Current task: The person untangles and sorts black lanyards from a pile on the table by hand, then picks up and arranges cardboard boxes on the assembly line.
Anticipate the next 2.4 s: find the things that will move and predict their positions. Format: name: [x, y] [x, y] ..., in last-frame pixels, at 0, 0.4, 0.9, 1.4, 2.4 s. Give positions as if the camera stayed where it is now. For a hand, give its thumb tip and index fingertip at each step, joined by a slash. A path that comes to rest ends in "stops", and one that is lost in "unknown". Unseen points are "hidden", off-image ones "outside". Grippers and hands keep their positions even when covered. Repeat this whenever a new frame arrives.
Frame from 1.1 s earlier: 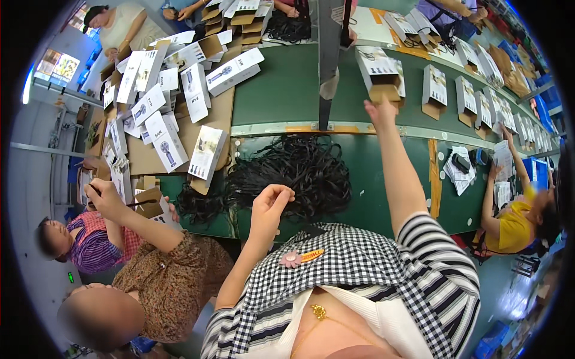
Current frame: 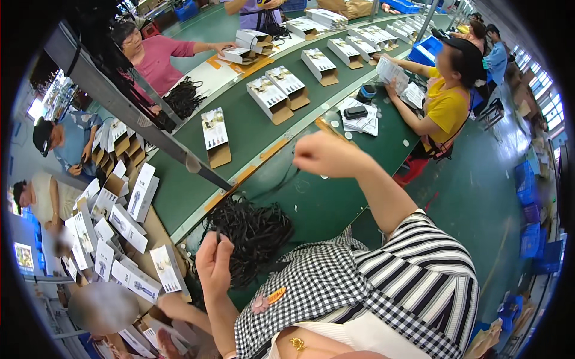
black lanyard: [268, 190] [201, 251] [202, 279] [170, 317] hidden
white cardboard fan box: [168, 269] [168, 269] [168, 269] [169, 267] [250, 129]
left hand: [224, 238]/[228, 247] [127, 254]/[141, 259] [196, 273]/[213, 272] [157, 317]/[176, 317] [250, 242]/[246, 241]
right hand: [295, 166]/[299, 159] [246, 243]/[248, 248] [197, 271]/[190, 271] [191, 285]/[190, 277] [275, 133]/[276, 133]

